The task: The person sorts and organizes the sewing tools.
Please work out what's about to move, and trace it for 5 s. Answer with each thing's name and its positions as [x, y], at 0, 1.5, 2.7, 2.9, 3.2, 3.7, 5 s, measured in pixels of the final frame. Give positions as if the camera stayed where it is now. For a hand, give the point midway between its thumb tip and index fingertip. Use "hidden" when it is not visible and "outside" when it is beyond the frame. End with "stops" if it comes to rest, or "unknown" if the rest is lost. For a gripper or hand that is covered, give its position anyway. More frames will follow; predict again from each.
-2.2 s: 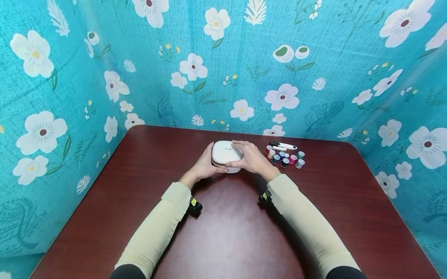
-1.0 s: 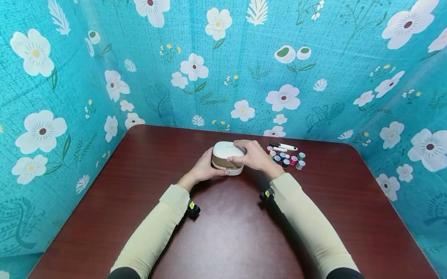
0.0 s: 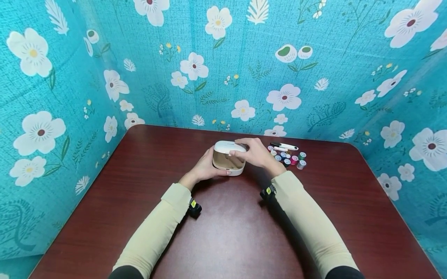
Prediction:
right hand: [236, 148] [242, 138] [246, 134] [248, 133] [249, 132] [251, 131] [248, 135]

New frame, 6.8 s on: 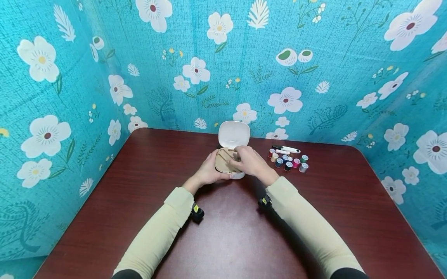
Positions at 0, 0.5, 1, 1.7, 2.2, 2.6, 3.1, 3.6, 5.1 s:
beige insert tray: [230, 161] [231, 161] [231, 161] [230, 159] [233, 159] [235, 158] [240, 159] [245, 160] [255, 165]
right hand: [235, 159] [234, 161] [233, 160] [234, 160] [237, 158] [241, 158] [246, 158] [249, 160] [260, 165]

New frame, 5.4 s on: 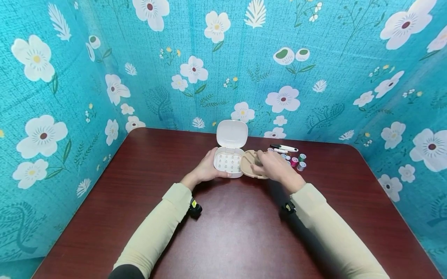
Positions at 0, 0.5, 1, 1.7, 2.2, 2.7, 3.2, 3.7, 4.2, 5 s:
beige insert tray: [256, 164] [259, 166] [261, 169] [261, 174] [261, 178] [258, 183] [254, 188] [248, 196] [240, 201] [235, 206]
right hand: [260, 165] [264, 167] [265, 170] [265, 174] [264, 178] [261, 182] [256, 187] [250, 194] [241, 200] [238, 207]

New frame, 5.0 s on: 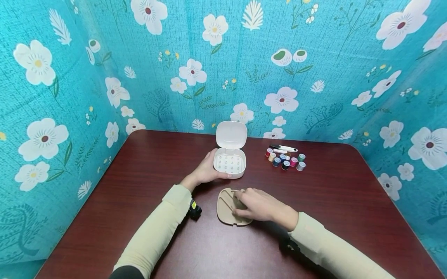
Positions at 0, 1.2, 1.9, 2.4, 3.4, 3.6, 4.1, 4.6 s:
right hand: [238, 207] [248, 192] [271, 176] [282, 171] [294, 164] [293, 163] [290, 163] [289, 163]

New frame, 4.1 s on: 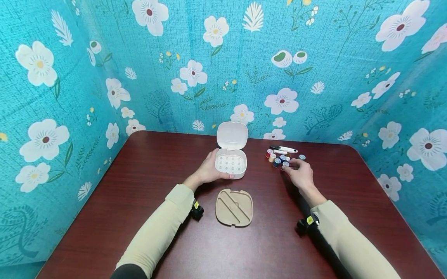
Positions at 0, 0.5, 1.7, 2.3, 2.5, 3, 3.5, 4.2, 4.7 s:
black thread spool: [285, 166] [283, 166] [274, 164] [266, 162] [262, 162] [255, 161] [250, 162] [244, 159] [239, 157]
right hand: [290, 164] [289, 163] [279, 160] [271, 158] [268, 158] [261, 158] [255, 158] [249, 156] [244, 153]

